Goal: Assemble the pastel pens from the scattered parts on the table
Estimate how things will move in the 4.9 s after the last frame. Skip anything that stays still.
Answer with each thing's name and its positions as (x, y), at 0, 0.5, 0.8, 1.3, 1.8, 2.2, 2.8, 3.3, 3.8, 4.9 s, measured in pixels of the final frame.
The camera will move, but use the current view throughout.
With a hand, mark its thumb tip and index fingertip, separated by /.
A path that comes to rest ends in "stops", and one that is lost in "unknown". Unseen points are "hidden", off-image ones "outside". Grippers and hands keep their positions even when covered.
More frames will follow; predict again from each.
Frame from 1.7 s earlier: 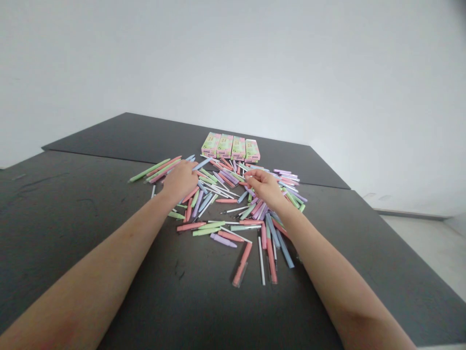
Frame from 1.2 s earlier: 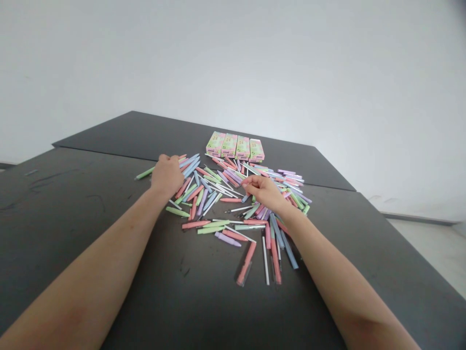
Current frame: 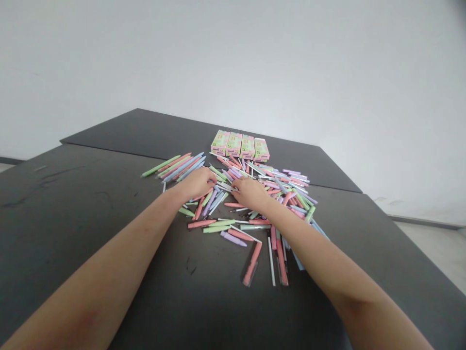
left hand: (213, 183)/(217, 186) (214, 187)/(219, 189) (216, 188)/(219, 190) (218, 182)/(221, 182) (223, 181)/(227, 176) (224, 184)/(226, 179) (222, 186)/(224, 183) (226, 184)/(228, 182) (238, 186)/(243, 179) (253, 192)/(255, 193)
right hand: (235, 189)/(234, 189) (224, 205)/(219, 202) (227, 204)/(225, 201) (244, 183)/(246, 188) (250, 192)/(245, 193) (273, 181)/(268, 180) (252, 196)/(258, 201) (252, 193)/(253, 196) (259, 194)/(257, 193) unknown

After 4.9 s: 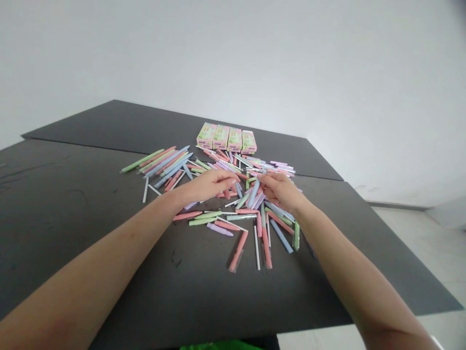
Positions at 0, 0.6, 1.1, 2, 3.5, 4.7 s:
blue pen barrel: hidden (245, 176) (244, 174) (238, 175) (232, 167) (238, 181)
white ink refill: (233, 203) (233, 203) (233, 203) (233, 203) (231, 203) (267, 166)
left hand: (237, 183)/(241, 185) (239, 190)/(238, 197) (237, 186)/(234, 195) (236, 189)/(238, 189) (231, 181)/(235, 180) (236, 193)/(235, 195)

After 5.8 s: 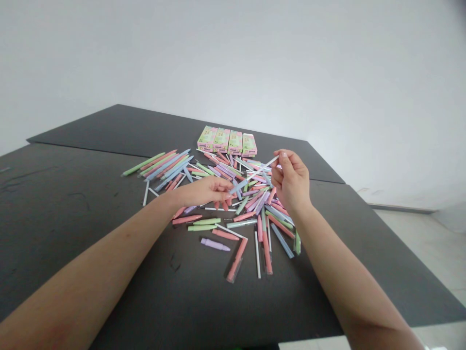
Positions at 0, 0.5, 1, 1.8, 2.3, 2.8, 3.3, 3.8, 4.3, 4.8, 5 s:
blue pen barrel: (238, 187) (239, 181) (232, 185) (230, 181) (229, 180) (228, 177) (227, 177) (227, 178) (229, 180) (229, 183) (230, 183)
white ink refill: (263, 168) (253, 172) (240, 179) (239, 178) (238, 177) (236, 174) (235, 174) (235, 176) (236, 177) (237, 180) (238, 181)
small metal spring: hidden hidden hidden hidden hidden hidden hidden (228, 214) (249, 173) stops
left hand: (235, 199)/(235, 202) (236, 194)/(235, 197) (238, 188)/(241, 188) (232, 184)/(239, 178) (231, 184)/(237, 179) (230, 181)/(235, 176) (229, 180)/(234, 176) (230, 182)/(235, 178) (230, 183)/(237, 182) (233, 186)/(240, 182) (232, 187)/(240, 183)
right hand: (283, 152)/(276, 156) (268, 160)/(262, 164) (248, 173)/(244, 176) (257, 172)/(257, 169) (259, 172)/(254, 171) (255, 188)/(249, 188) (238, 212)/(231, 216) (231, 215)/(230, 218) (255, 176)/(251, 172) stops

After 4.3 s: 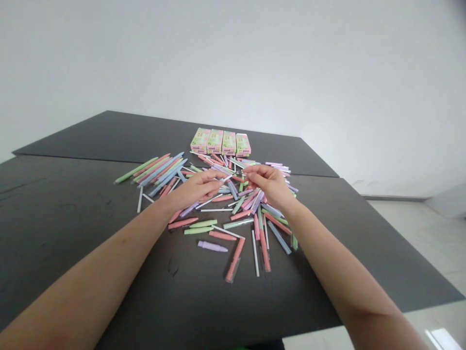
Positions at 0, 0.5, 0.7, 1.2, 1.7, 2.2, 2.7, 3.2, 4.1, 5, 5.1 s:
small metal spring: (241, 173) (241, 175) (240, 176) (237, 181) (236, 184) (233, 175) hidden hidden hidden hidden hidden
blue tapered pen tip section: (233, 190) (233, 190) (233, 190) (233, 190) (233, 190) (233, 190) (233, 188) (259, 164) (250, 168) stops
left hand: (223, 184)/(230, 182) (226, 187)/(233, 183) (225, 188)/(233, 184) (229, 190)/(235, 187) (228, 193)/(235, 187) (225, 186)/(230, 182) (224, 184)/(228, 178) (225, 186)/(229, 181) (224, 188)/(232, 181) stops
right hand: (247, 175)/(243, 172) (245, 175)/(243, 174) (244, 177)/(242, 174) (239, 183)/(236, 181) (237, 184)/(234, 183) (244, 176)/(240, 175) (232, 192)/(233, 192) (257, 166)/(259, 169) (250, 172)/(252, 165) stops

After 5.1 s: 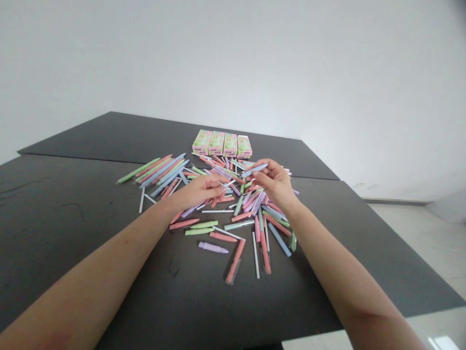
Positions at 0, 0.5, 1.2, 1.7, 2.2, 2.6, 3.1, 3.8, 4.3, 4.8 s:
blue tapered pen tip section: (255, 170) (255, 170) (255, 171) (255, 170) (254, 171) (249, 175) (244, 181) (243, 183) (239, 187) (239, 187)
right hand: (254, 173)/(255, 168) (256, 172)/(256, 167) (254, 174)/(254, 169) (255, 171)/(255, 169) (255, 170)/(254, 170) (249, 175)/(248, 174) (242, 184)/(242, 180) (240, 186)/(240, 183) (242, 179)/(246, 196) (242, 185)/(245, 193)

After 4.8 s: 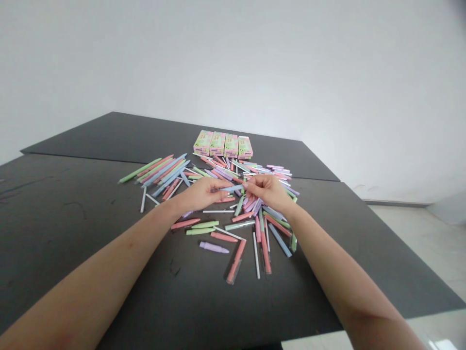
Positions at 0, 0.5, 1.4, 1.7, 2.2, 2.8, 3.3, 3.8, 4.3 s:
blue pen barrel: (227, 190) (227, 189) (223, 191) (222, 191) (225, 189) (183, 162) (174, 170) (172, 173) (172, 173)
blue tapered pen tip section: (240, 188) (242, 187) (236, 190) (235, 190) (236, 190) (192, 157) (183, 162) stops
left hand: (232, 195)/(238, 190) (230, 196)/(236, 191) (225, 195)/(234, 191) (226, 195)/(233, 192) (225, 193)/(232, 188) (179, 168)/(183, 163) (165, 169)/(165, 160) (209, 189)/(214, 191) (209, 196)/(211, 198)
right hand: (243, 185)/(246, 194) (242, 190)/(244, 192) (238, 187)/(245, 199) (239, 191)/(239, 189) (238, 186)/(242, 190) (240, 185)/(240, 183) (239, 189)/(236, 189) (229, 197)/(223, 199) (234, 199)/(232, 198)

